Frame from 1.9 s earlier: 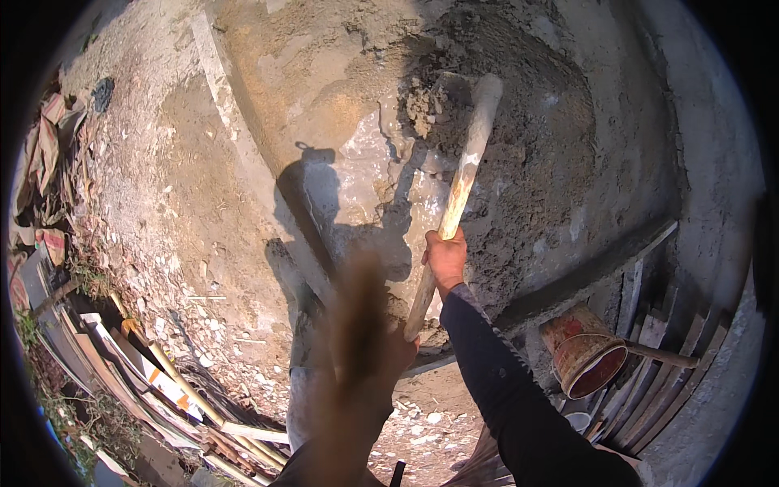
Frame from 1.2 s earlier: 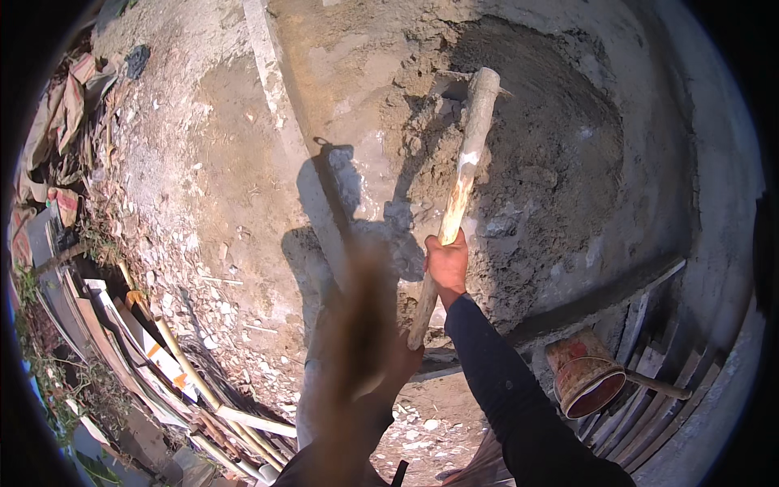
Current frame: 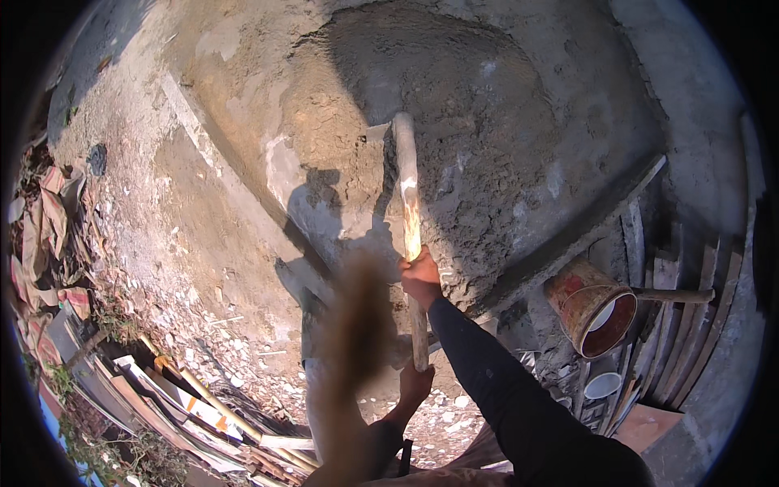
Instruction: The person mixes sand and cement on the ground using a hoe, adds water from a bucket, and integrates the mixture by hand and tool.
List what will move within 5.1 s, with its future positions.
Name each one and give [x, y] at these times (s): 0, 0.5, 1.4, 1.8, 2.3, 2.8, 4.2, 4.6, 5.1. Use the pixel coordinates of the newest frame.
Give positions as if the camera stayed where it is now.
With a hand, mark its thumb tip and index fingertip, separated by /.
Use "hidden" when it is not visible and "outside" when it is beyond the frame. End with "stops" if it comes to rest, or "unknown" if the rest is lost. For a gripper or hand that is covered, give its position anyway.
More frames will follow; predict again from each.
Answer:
wooden-handled hoe: [411, 219] [448, 138] [411, 200] [477, 126] [492, 111] [482, 108] [414, 143] [416, 149] [409, 147]
small blue and white paint pail: [600, 317] [600, 317] [600, 317] [587, 305] [567, 316] hidden [511, 238] [520, 236] [546, 233]
left hand: [428, 364]/[418, 354] [459, 282]/[450, 274] [397, 327]/[383, 329] [453, 186]/[420, 194] [482, 145]/[453, 148] [470, 148]/[442, 147] [441, 215]/[414, 203] [446, 230]/[418, 210] [438, 219]/[409, 203]
right hand: [400, 257]/[411, 250] [432, 161]/[443, 160] [587, 318]/[600, 313] [568, 309]/[566, 309] [576, 288]/[576, 290] [572, 296]/[573, 298] [500, 254]/[516, 221] [501, 234]/[521, 200] [520, 211]/[537, 176]

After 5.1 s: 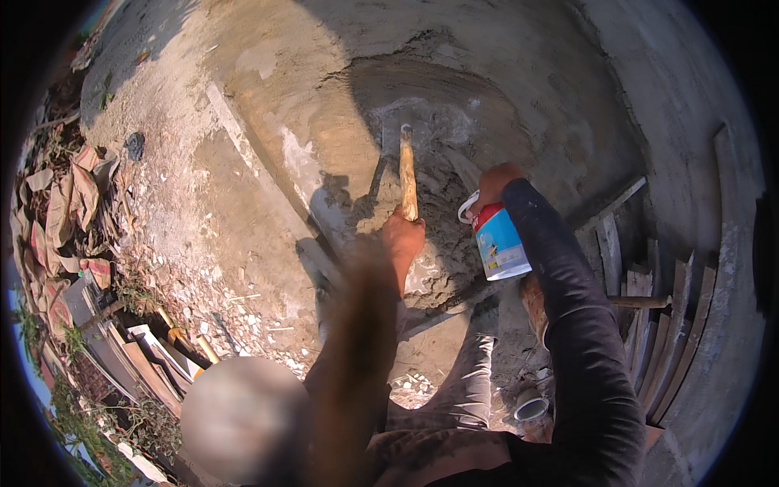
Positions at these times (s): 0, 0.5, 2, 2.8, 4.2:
wooden-handled hoe: [408, 174] [422, 163] [365, 133] [355, 195] [472, 201]
small blue and white paint pail: [497, 235] [612, 322] hidden hidden hidden
left hand: [421, 220]/[406, 209] [420, 204]/[415, 203] [358, 218]/[355, 218] [373, 297]/[372, 298] [439, 296]/[436, 290]
right hand: [477, 219]/[497, 197] [594, 326]/[602, 327] [351, 148]/[357, 150] [342, 223]/[350, 218] [447, 222]/[451, 222]

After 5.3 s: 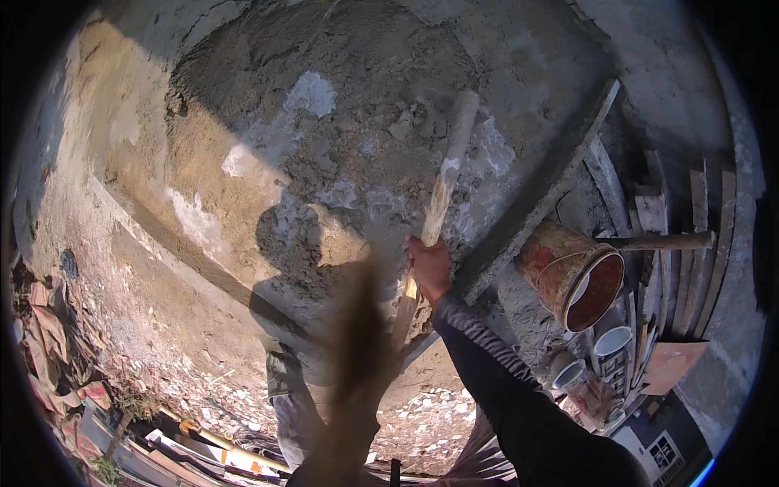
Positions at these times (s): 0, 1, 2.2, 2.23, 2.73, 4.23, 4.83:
wooden-handled hoe: [438, 207] [358, 307] [382, 295] [390, 276] [425, 229] [322, 246] [384, 275]
left hand: [407, 340]/[401, 330] [357, 453]/[349, 449] [401, 450]/[389, 446] [398, 431]/[387, 427] [372, 345]/[365, 338] [310, 426]/[304, 412] [393, 418]/[385, 410]
right hand: [413, 231]/[421, 234] [337, 352]/[350, 347] [354, 356]/[360, 353] [361, 329]/[367, 328] [403, 246]/[404, 252] [287, 291]/[296, 285] [370, 307]/[374, 307]

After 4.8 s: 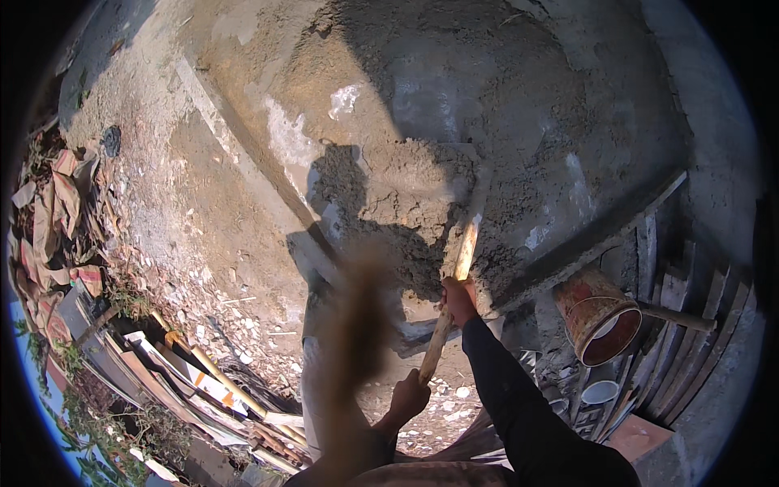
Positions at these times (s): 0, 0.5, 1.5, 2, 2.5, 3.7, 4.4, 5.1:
wooden-handled hoe: [465, 256] [526, 156] [311, 120] [357, 214] [444, 225] [446, 120] [522, 304] [467, 329]
left hand: [425, 387]/[418, 378] [455, 266]/[448, 254] [311, 266]/[304, 260] [430, 337]/[424, 332] [504, 387]/[495, 381] [437, 259]/[427, 249] [447, 414]/[439, 405] [345, 407]/[341, 392]
right hand: [445, 279]/[447, 281] [506, 160]/[508, 165] [295, 149]/[306, 146] [359, 230]/[376, 217] [440, 276]/[451, 259] [440, 136]/[441, 142] [499, 317]/[506, 313] [431, 333]/[431, 338]

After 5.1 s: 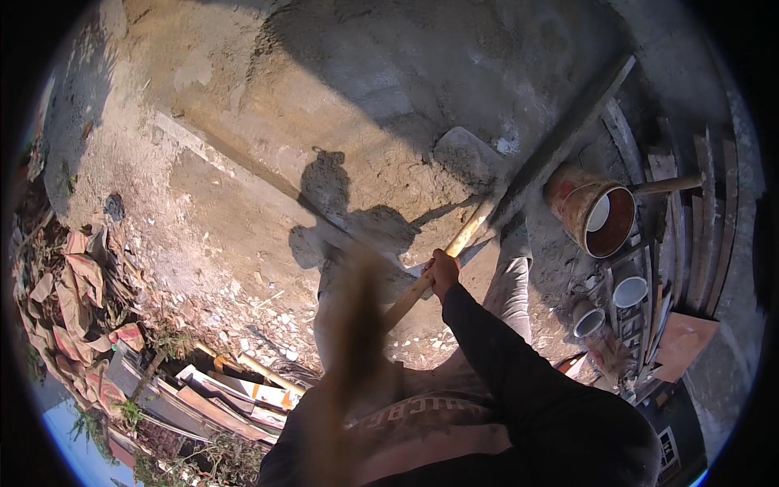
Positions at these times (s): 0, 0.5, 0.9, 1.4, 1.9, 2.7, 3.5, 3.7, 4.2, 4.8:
wooden-handled hoe: [463, 239] [493, 246] [438, 270] [441, 242] [428, 252] [429, 260] [479, 281] [483, 278] [539, 254] [453, 284]
left hand: [376, 337]/[370, 325] [415, 387]/[404, 376] [408, 388]/[398, 377] [428, 350]/[422, 348] [484, 330]/[481, 333] [394, 353]/[386, 344] [498, 367]/[494, 356] [461, 413]/[459, 394] [461, 348]/[454, 335] [467, 343]/[456, 343]
right hand: [434, 252]/[435, 256] [455, 270]/[461, 269] [421, 290]/[428, 288] [425, 268]/[433, 265] [418, 258]/[426, 252] [401, 283]/[405, 283] [463, 238]/[464, 242] [468, 266]/[470, 269] [503, 275]/[511, 272] [441, 264]/[443, 270]

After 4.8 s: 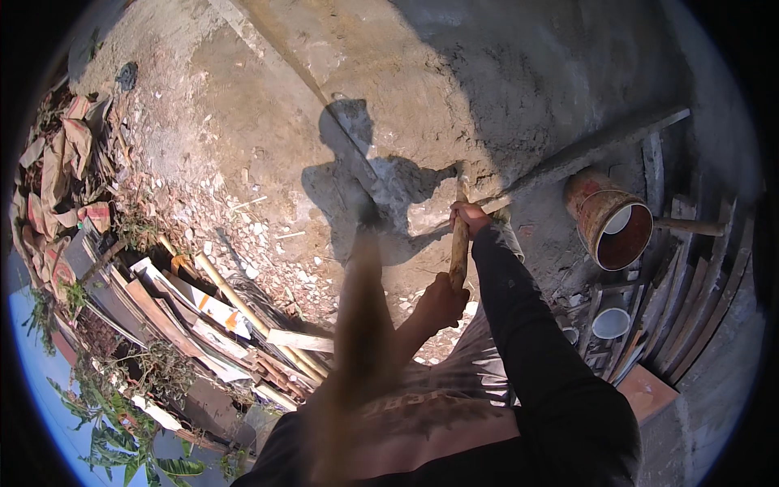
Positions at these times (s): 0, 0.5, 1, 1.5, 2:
wooden-handled hoe: [461, 225] [515, 230] [502, 190] [458, 172] [449, 189]
left hand: [462, 293]/[447, 291] [517, 350]/[504, 320] [393, 307]/[388, 284] [445, 286]/[436, 280] [416, 295]/[405, 277]
right hand: [450, 204]/[451, 211] [508, 191]/[509, 198] [458, 210]/[462, 210] [486, 282]/[495, 272] [566, 369]/[565, 368]

